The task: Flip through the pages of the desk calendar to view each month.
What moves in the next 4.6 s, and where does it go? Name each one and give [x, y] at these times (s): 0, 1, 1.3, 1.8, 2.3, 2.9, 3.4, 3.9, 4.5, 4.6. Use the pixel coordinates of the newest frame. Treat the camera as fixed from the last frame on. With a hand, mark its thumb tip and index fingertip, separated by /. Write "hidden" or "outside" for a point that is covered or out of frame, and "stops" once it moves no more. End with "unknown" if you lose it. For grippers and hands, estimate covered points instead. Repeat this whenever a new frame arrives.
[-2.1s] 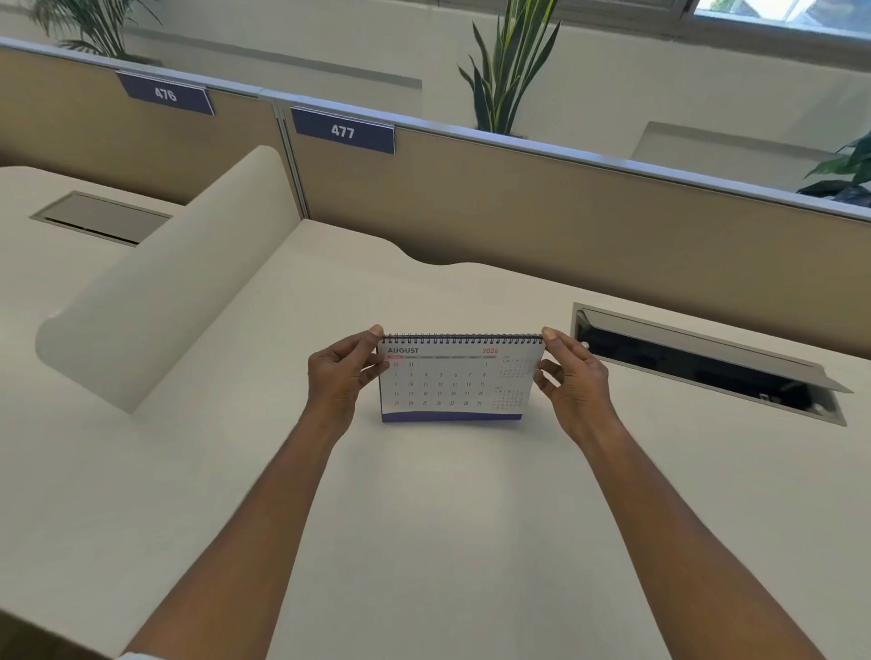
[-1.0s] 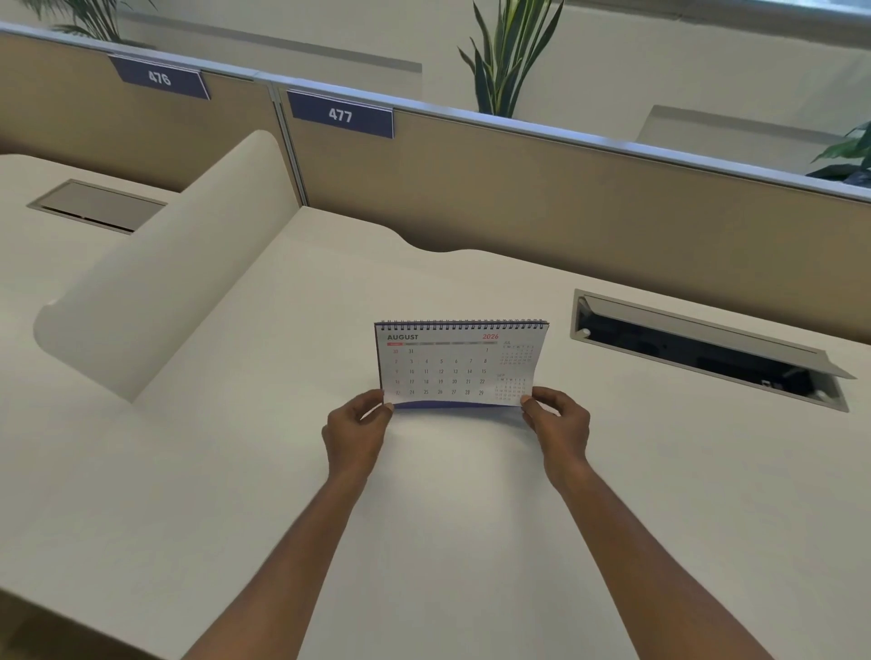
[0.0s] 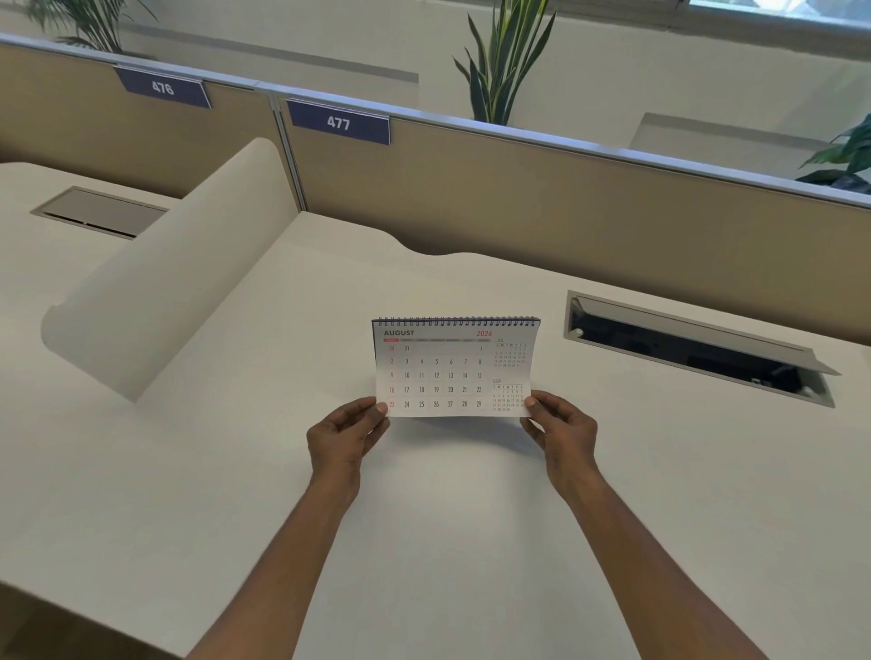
left hand: [382, 414]/[374, 406] [379, 422]/[373, 413] [377, 421]/[371, 415] [365, 403]/[373, 401] [370, 358]/[368, 340] [379, 309]/[374, 314] [377, 310]/[375, 323] [362, 367]/[370, 364] [389, 407]/[377, 399] [390, 409]/[377, 403]
right hand: [528, 406]/[529, 399] [529, 411]/[534, 408] [532, 413]/[537, 411] [560, 401]/[546, 398] [566, 361]/[560, 348] [540, 311]/[536, 312] [539, 315]/[533, 321] [541, 375]/[538, 364] [521, 404]/[526, 398] [520, 405]/[527, 400]

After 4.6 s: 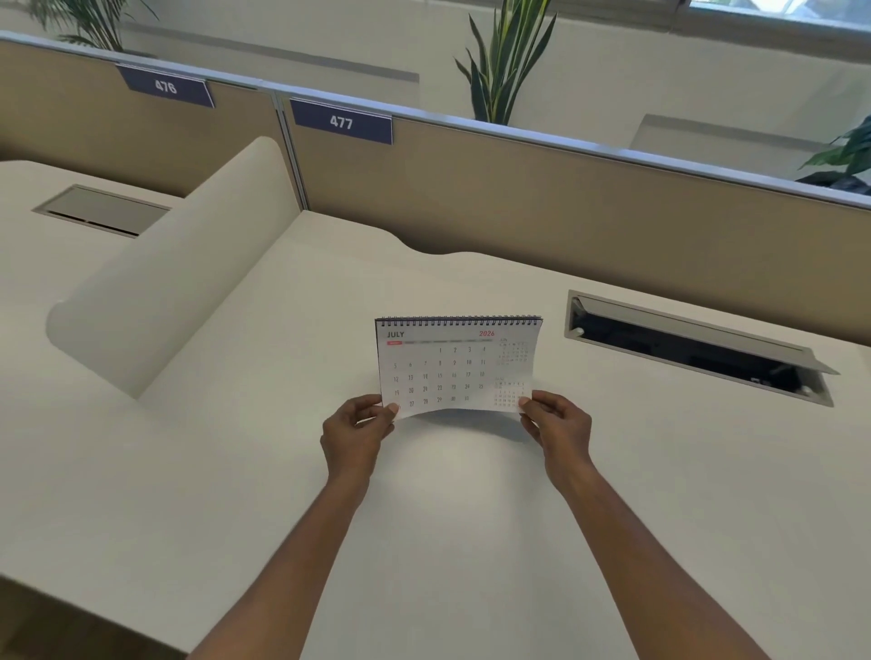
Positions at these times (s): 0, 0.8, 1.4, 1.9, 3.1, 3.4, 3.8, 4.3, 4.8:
left hand: [392, 407]/[380, 401] [388, 422]/[380, 418] [383, 420]/[378, 416] [384, 418]/[376, 418] [373, 309]/[373, 303] [377, 298]/[375, 294] [379, 305]/[378, 306] [377, 309]/[378, 317] [378, 309]/[383, 328]
right hand: [521, 403]/[529, 398] [537, 413]/[543, 408] [538, 412]/[544, 407] [549, 408]/[547, 405] [570, 328]/[564, 320] [558, 317]/[554, 306] [539, 319]/[536, 306] [539, 325]/[531, 318] [541, 316]/[524, 327]

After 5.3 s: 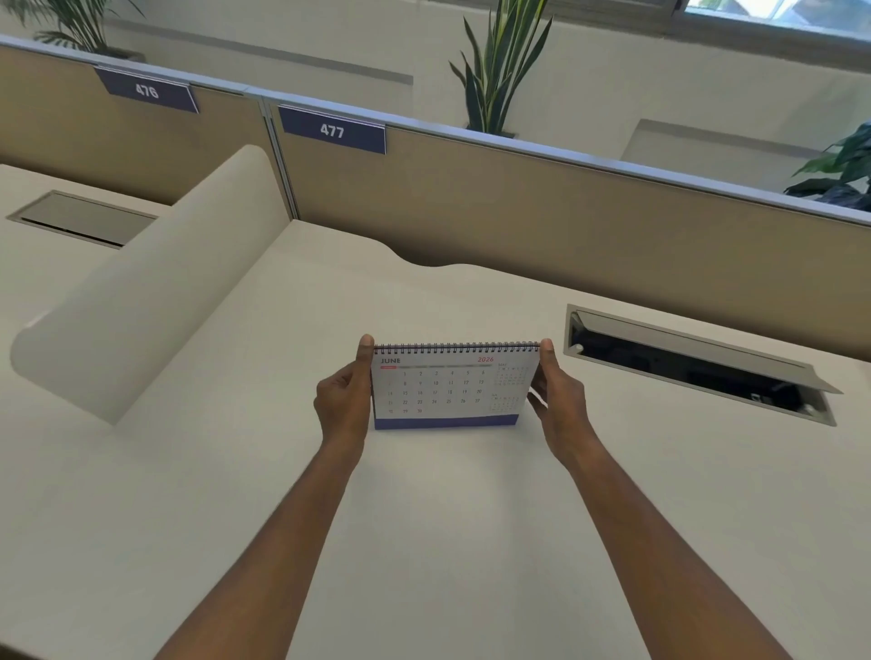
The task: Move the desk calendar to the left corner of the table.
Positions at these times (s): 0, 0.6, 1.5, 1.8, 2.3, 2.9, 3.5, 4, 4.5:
spiral-bound desk calendar: [452, 385] [451, 383] [453, 385] [444, 373] [397, 309] [348, 274] [343, 272] stops
left hand: [364, 336]/[384, 369] [372, 332]/[380, 370] [357, 389]/[386, 380] [352, 372]/[382, 371] [311, 303]/[338, 316] [267, 272]/[300, 289] [284, 312]/[279, 303] [292, 321]/[284, 308] [301, 325]/[277, 314]
right hand: [543, 344]/[514, 358] [533, 335]/[512, 354] [523, 395]/[507, 375] [515, 382]/[498, 362] [459, 311]/[439, 295] [407, 271]/[385, 264] [412, 296]/[402, 286] [404, 301]/[404, 283] [411, 311]/[405, 289]

